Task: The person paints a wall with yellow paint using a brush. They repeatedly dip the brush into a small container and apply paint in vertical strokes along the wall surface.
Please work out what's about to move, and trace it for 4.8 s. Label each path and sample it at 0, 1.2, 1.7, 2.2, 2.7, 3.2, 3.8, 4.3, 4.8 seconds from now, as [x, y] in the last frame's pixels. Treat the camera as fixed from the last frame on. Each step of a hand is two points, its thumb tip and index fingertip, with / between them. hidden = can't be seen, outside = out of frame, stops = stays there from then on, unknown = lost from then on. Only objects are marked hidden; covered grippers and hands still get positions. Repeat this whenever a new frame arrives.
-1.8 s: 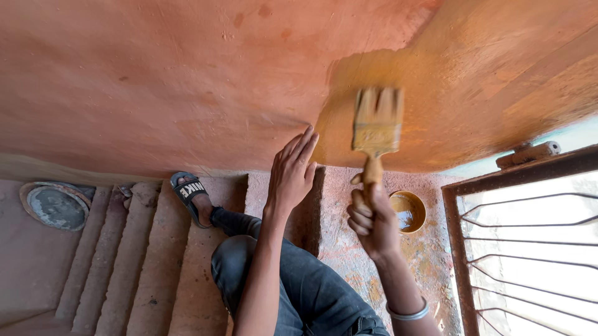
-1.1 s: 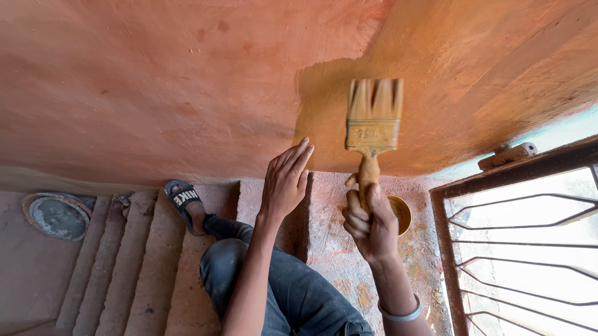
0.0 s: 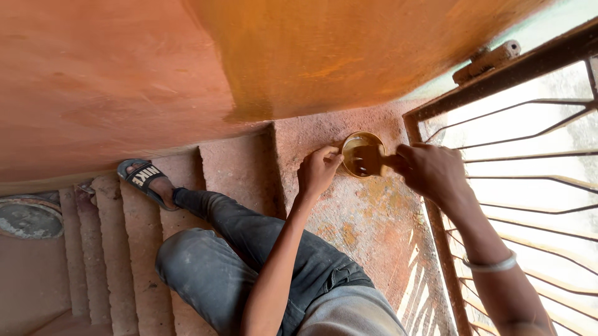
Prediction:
wide paintbrush coated in yellow paint: [381, 161] [369, 154] [378, 169] [388, 176] [393, 178] [378, 173] [382, 186] [386, 169] [385, 180]
right hand: [389, 160]/[404, 167] [367, 148]/[386, 156] [396, 179]/[391, 171] [411, 190]/[403, 180] [420, 191]/[414, 181] [407, 195]/[396, 183] [414, 218]/[403, 204] [411, 202]/[413, 182] [410, 213]/[414, 194]

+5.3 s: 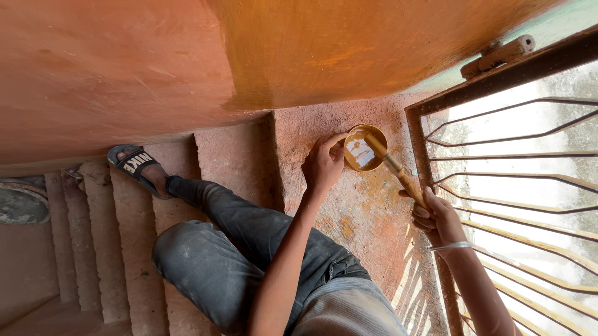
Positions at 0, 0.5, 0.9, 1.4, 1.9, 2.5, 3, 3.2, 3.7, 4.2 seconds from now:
wide paintbrush coated in yellow paint: [394, 167] [398, 180] [388, 180] [386, 142] [377, 93] [340, 69] [310, 48] outside outside [282, 14]
left hand: [343, 149]/[345, 135] [340, 149]/[343, 135] [339, 152]/[342, 141] [304, 82]/[297, 62] [221, 103]/[209, 73] [188, 48]/[172, 5] outside outside unknown
right hand: [428, 189]/[411, 201] [426, 203]/[405, 211] [406, 209]/[411, 204] [401, 183]/[396, 180] [387, 167]/[358, 147] [343, 148]/[321, 133] [315, 130]/[293, 109] [322, 113]/[293, 92] [323, 75]/[297, 61] [296, 112]/[278, 103]

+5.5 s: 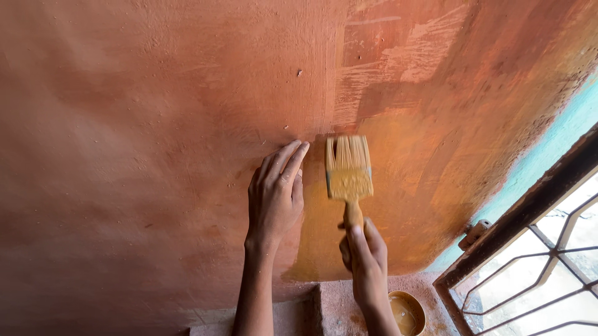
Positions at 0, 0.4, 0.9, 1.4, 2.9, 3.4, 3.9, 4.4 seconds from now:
wide paintbrush coated in yellow paint: [350, 190] [343, 225] [328, 237] [342, 187] [331, 244] [346, 196] [358, 190] [332, 254]
right hand: [357, 231]/[342, 230] [350, 256]/[336, 261] [335, 262]/[325, 272] [354, 218]/[340, 223] [338, 263]/[327, 273] [355, 230]/[345, 238] [368, 232]/[356, 240] [339, 273]/[330, 282]

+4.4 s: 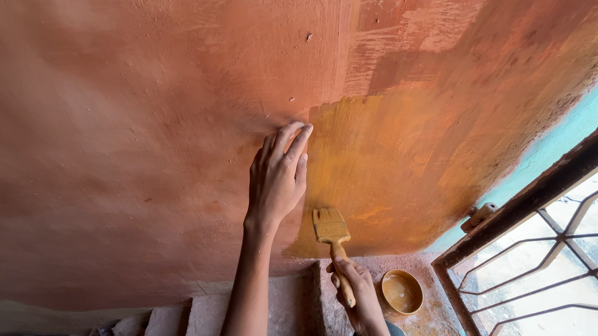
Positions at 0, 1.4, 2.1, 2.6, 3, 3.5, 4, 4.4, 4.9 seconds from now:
wide paintbrush coated in yellow paint: [334, 237] [337, 196] [348, 167] [334, 204] [333, 205] [356, 183] [333, 252] [357, 174] [321, 246]
left hand: [302, 157]/[307, 126] [289, 166]/[302, 113] stops
right hand: [341, 256]/[331, 265] [341, 227]/[331, 235] [357, 212]/[343, 217] [343, 238]/[332, 246] [334, 242]/[324, 243] [363, 230]/[352, 233] [339, 273]/[332, 259] [361, 224]/[349, 227] [323, 266]/[319, 277]

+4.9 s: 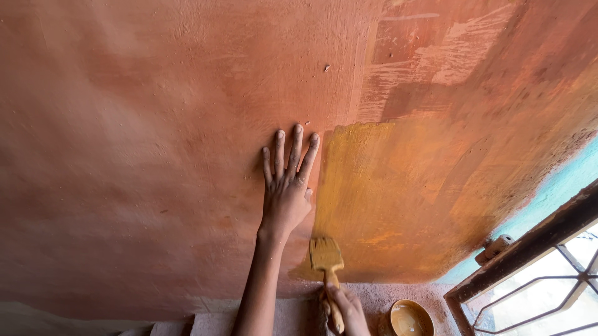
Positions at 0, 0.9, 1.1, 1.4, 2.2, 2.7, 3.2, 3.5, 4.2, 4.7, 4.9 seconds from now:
wide paintbrush coated in yellow paint: [328, 264] [335, 254] [366, 197] [362, 216] [379, 193] [350, 238] [346, 225] [336, 254] [339, 263] [372, 190] [367, 200]
right hand: [329, 284]/[325, 295] [340, 280]/[337, 289] [369, 245]/[362, 249] [365, 255]/[357, 257] [378, 233]/[371, 234] [357, 270]/[351, 276] [351, 262]/[344, 264] [341, 280]/[338, 287] [342, 287]/[335, 297] [377, 236]/[364, 237] [367, 239]/[359, 242]

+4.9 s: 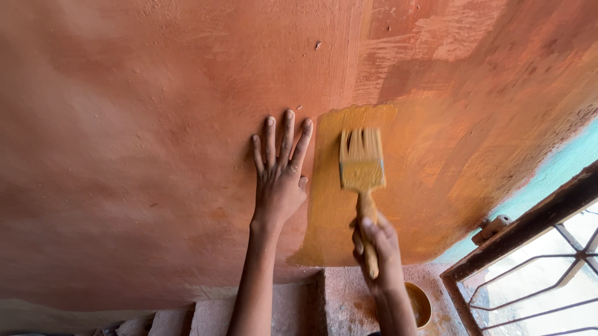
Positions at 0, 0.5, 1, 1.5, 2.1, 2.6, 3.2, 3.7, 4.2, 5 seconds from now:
wide paintbrush coated in yellow paint: [363, 183] [339, 229] [338, 202] [354, 210] [352, 250] [382, 173] [337, 231] [328, 241] [339, 221] [333, 236]
left hand: [302, 171]/[309, 121] [299, 169]/[306, 119] [303, 169]/[308, 118] [310, 172]/[304, 118] [308, 172]/[307, 119] [306, 173]/[308, 123] [294, 194]/[311, 161] [291, 217]/[307, 188] [283, 238]/[299, 204] [281, 240]/[300, 210]
right hand: [364, 223]/[356, 226] [344, 259]/[337, 268] [341, 240]/[335, 246] [361, 245]/[355, 253] [355, 275]/[347, 283] [385, 222]/[370, 222] [341, 253]/[336, 263] [331, 266]/[327, 275] [346, 255]/[338, 263] [343, 266]/[334, 279]

